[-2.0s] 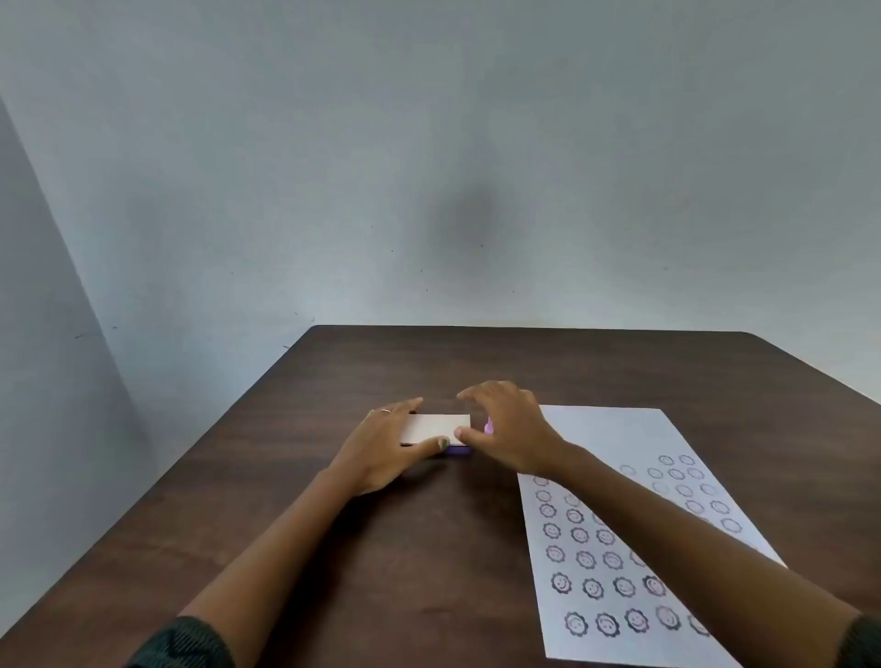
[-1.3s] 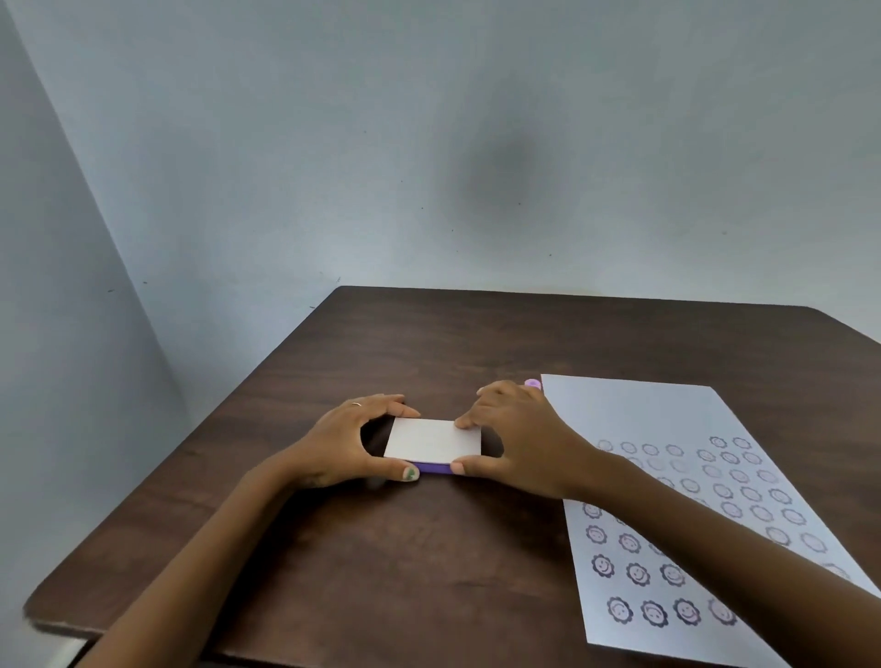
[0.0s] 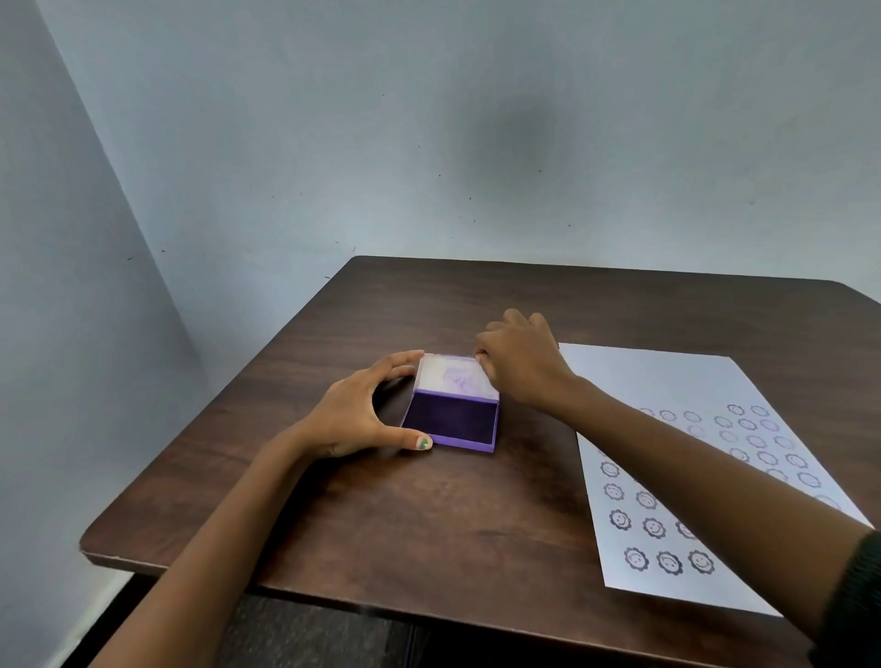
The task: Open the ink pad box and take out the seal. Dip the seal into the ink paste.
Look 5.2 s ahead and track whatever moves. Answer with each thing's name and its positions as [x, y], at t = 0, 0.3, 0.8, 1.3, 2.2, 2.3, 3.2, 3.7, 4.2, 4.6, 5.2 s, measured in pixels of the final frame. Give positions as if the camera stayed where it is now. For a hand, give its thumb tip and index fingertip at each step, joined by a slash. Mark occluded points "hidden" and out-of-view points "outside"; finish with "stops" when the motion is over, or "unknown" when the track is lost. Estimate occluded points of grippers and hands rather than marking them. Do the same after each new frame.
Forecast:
small pink stamp: [550, 360] [550, 360] [550, 360] [550, 360] [525, 369] [523, 373] [574, 347] [586, 345] [581, 350] [572, 356] [428, 402]
pink stamp cap with yellow smiley: hidden hidden [547, 375] [547, 375] [518, 381] [512, 378] [558, 349] [549, 380] [554, 399] stops
left hand: [434, 442]/[425, 347] [432, 440]/[433, 364] [433, 440]/[435, 370] [432, 439]/[433, 372] [435, 395]/[428, 356] [454, 380]/[439, 340] [569, 357]/[559, 341] [561, 388]/[555, 372] [561, 380]/[556, 361] [454, 400]/[448, 358] [430, 438]/[418, 374]
right hand: [479, 343]/[481, 348] [478, 347]/[483, 347] [571, 331]/[568, 338] [580, 382]/[588, 356] [521, 357]/[524, 347] [520, 358]/[521, 352] [580, 341]/[576, 330] [591, 340]/[592, 327] [587, 344]/[588, 330] [572, 353]/[576, 331] [427, 398]/[421, 378]

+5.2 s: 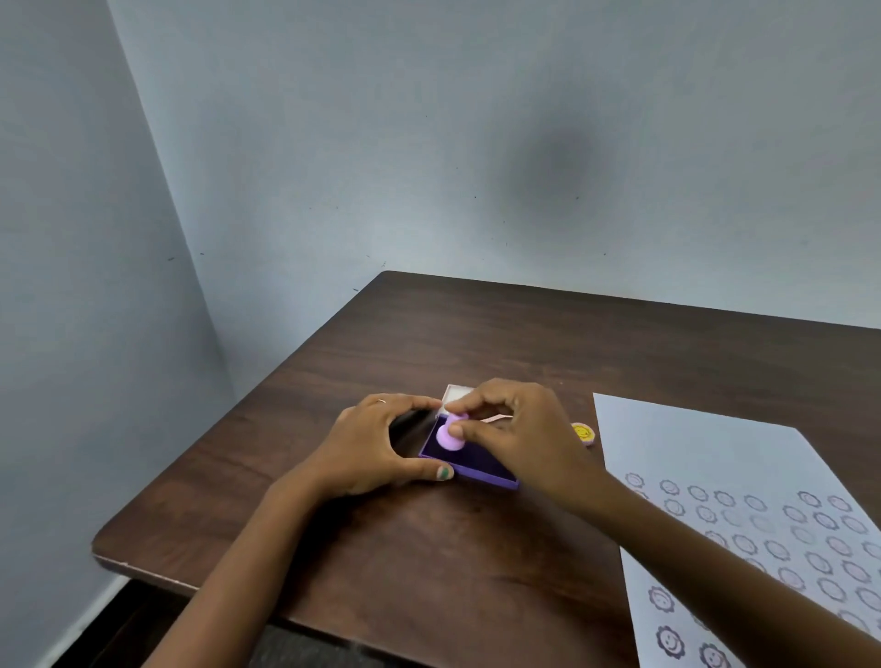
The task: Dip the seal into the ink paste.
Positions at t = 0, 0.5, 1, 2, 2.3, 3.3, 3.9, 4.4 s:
purple ink pad box with white hinged lid: [471, 445] [462, 431] [462, 435] [458, 431] [457, 431] [460, 431] [476, 434] [481, 432]
small pink stamp: [453, 431] [442, 441] [442, 441] [440, 436] [441, 437] [440, 435] [514, 377] [642, 382]
left hand: [451, 469]/[442, 398] [451, 466]/[443, 400] [452, 467]/[445, 401] [450, 464]/[444, 400] [451, 463]/[446, 400] [451, 463]/[448, 401] [453, 464]/[444, 397] [485, 404]/[475, 361]
right hand: [451, 426]/[446, 405] [441, 435]/[432, 425] [443, 429]/[435, 421] [434, 430]/[432, 414] [435, 430]/[433, 416] [437, 432]/[435, 416] [527, 381]/[515, 373] [670, 388]/[646, 376]

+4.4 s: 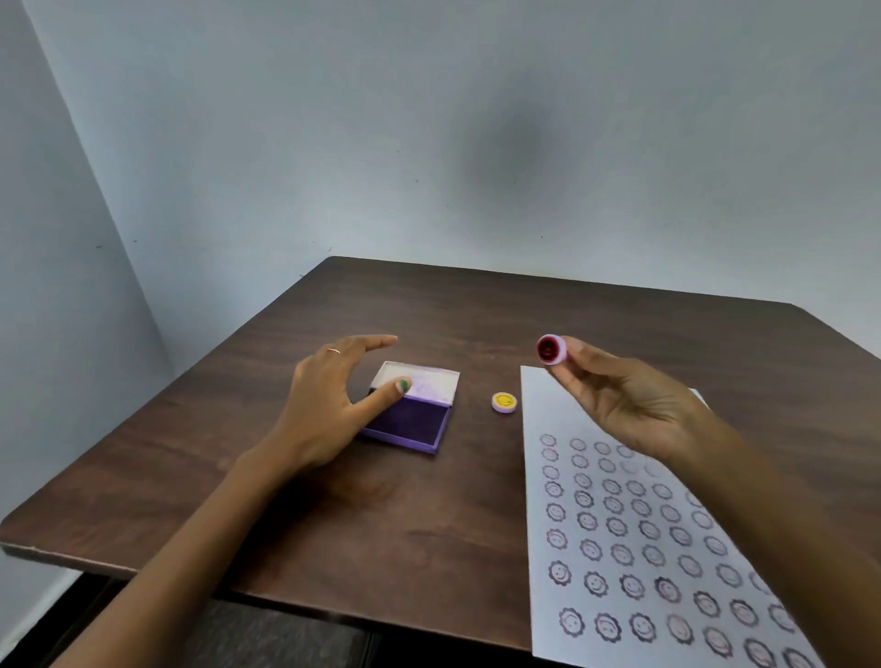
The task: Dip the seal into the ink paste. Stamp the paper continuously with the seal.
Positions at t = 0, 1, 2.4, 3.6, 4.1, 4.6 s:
small pink stamp: [552, 350] [675, 415] [662, 439] stops
left hand: [402, 375]/[400, 336] [656, 476]/[620, 396] stops
right hand: [571, 353]/[554, 344] [680, 418]/[672, 394] [668, 438]/[651, 414] [655, 443]/[652, 421] stops

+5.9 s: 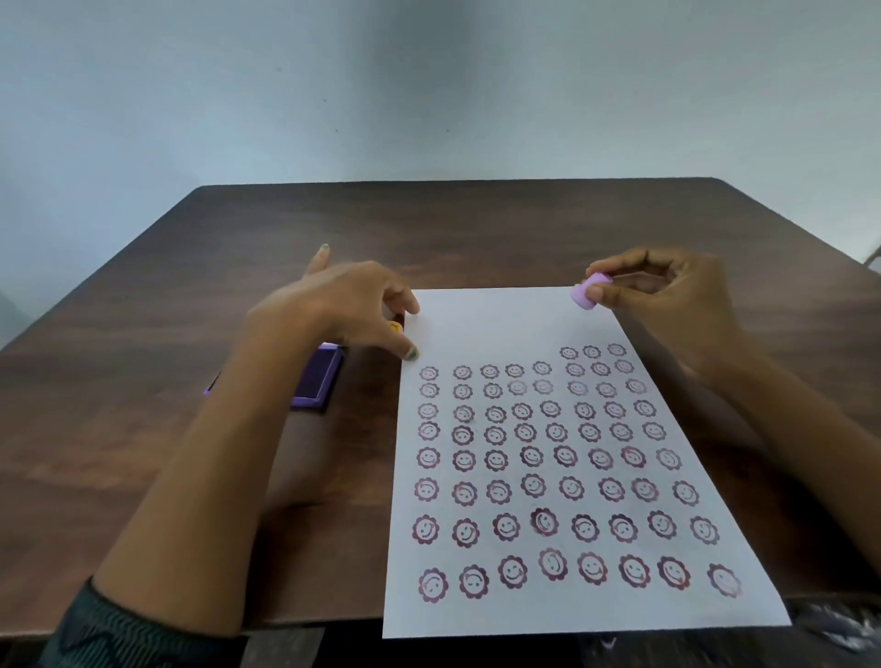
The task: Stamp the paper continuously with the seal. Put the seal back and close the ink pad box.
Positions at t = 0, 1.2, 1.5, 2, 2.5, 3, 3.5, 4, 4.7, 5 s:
purple ink pad box with white hinged lid: [308, 365] [308, 365] [308, 365] [308, 365] [308, 365] [308, 365] [308, 365] [279, 357] [276, 352] [251, 344]
small pink stamp: [591, 289] [501, 241] [500, 230] [496, 233] [493, 245] [502, 270] [395, 306] [350, 317] stops
pink stamp cap with yellow smiley: [395, 328] [454, 262] [462, 232] [477, 239] [477, 251] [489, 279] [398, 320] [376, 334] stops
left hand: [424, 346]/[421, 308] [467, 262]/[465, 252] [465, 226]/[464, 216] [480, 237]/[474, 221] [480, 249]/[476, 233] [437, 276]/[433, 248] [270, 366]/[256, 288] [281, 405]/[274, 331] [278, 399]/[262, 316] [286, 394]/[205, 267]
right hand: [586, 290]/[593, 271] [501, 240]/[510, 223] [507, 229]/[511, 215] [498, 233]/[498, 217] [493, 244]/[498, 228] [499, 268]/[510, 254] [398, 303]/[400, 286] [335, 286]/[346, 265] [314, 294]/[319, 298] [283, 276]/[291, 281]

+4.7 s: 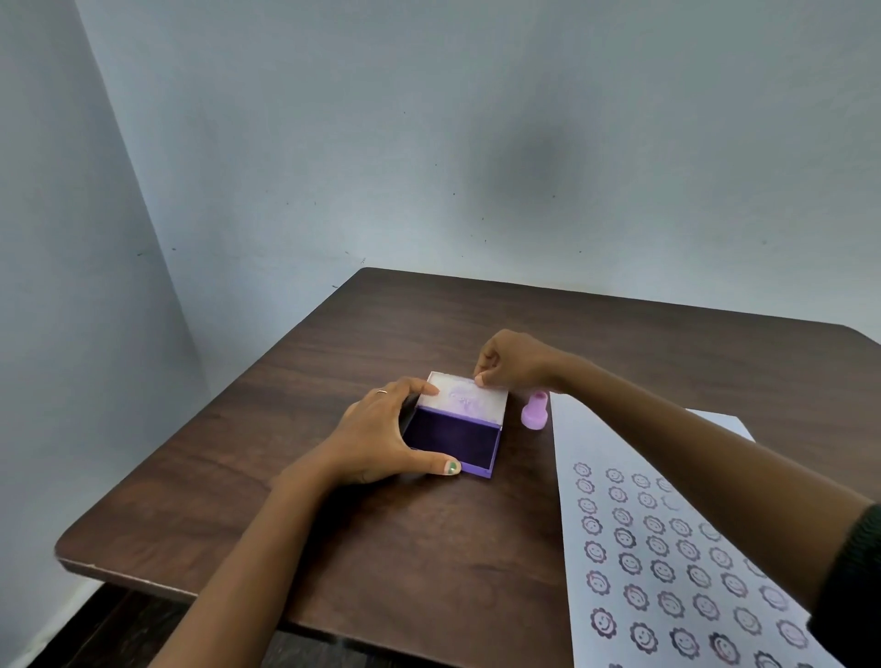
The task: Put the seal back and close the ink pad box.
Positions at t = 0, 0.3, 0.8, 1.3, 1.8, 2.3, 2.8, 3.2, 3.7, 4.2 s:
purple ink pad box with white hinged lid: [458, 423] [456, 413] [443, 434] [441, 432] [442, 429] [448, 425] [477, 370] stops
small pink stamp: [535, 409] [535, 409] [535, 409] [535, 409] [535, 409] [535, 409] [535, 409] [535, 409] [542, 412] [542, 370]
pink stamp cap with yellow smiley: [534, 423] [534, 423] [534, 423] [534, 423] [534, 423] [534, 423] [534, 423] [534, 423] [534, 425] [535, 382]
left hand: [458, 464]/[441, 388] [460, 461]/[407, 342] [457, 465]/[442, 387] [452, 458]/[444, 389] [451, 454]/[442, 396] [460, 454]/[441, 373] [507, 470]/[482, 394] [504, 433]/[482, 368] [503, 434]/[484, 369] [512, 422]/[497, 361]
right hand: [478, 376]/[477, 380] [470, 361]/[472, 365] [450, 431]/[442, 414] [458, 437]/[444, 428] [454, 445]/[448, 415] [464, 435]/[459, 397] [577, 452]/[594, 402] [571, 416]/[590, 377] [526, 419]/[526, 385] [534, 375]/[536, 355]

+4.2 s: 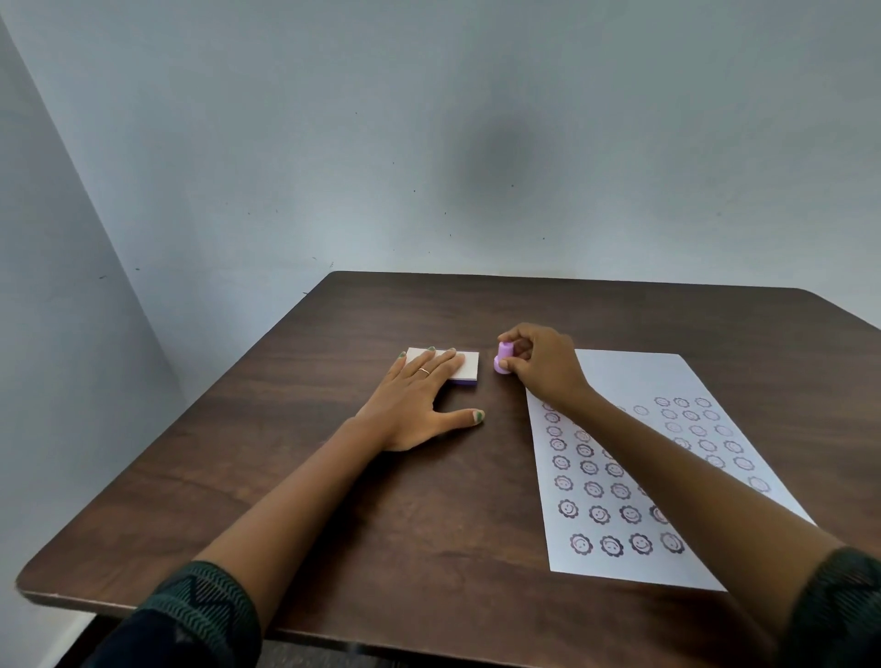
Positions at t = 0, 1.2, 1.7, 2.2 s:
left hand: [479, 410]/[463, 352] [482, 395]/[467, 341] [480, 392]/[463, 340] [477, 376]/[457, 335]
right hand: [500, 363]/[501, 343] [525, 373]/[533, 345] [529, 383]/[534, 356] [545, 349]/[548, 328]

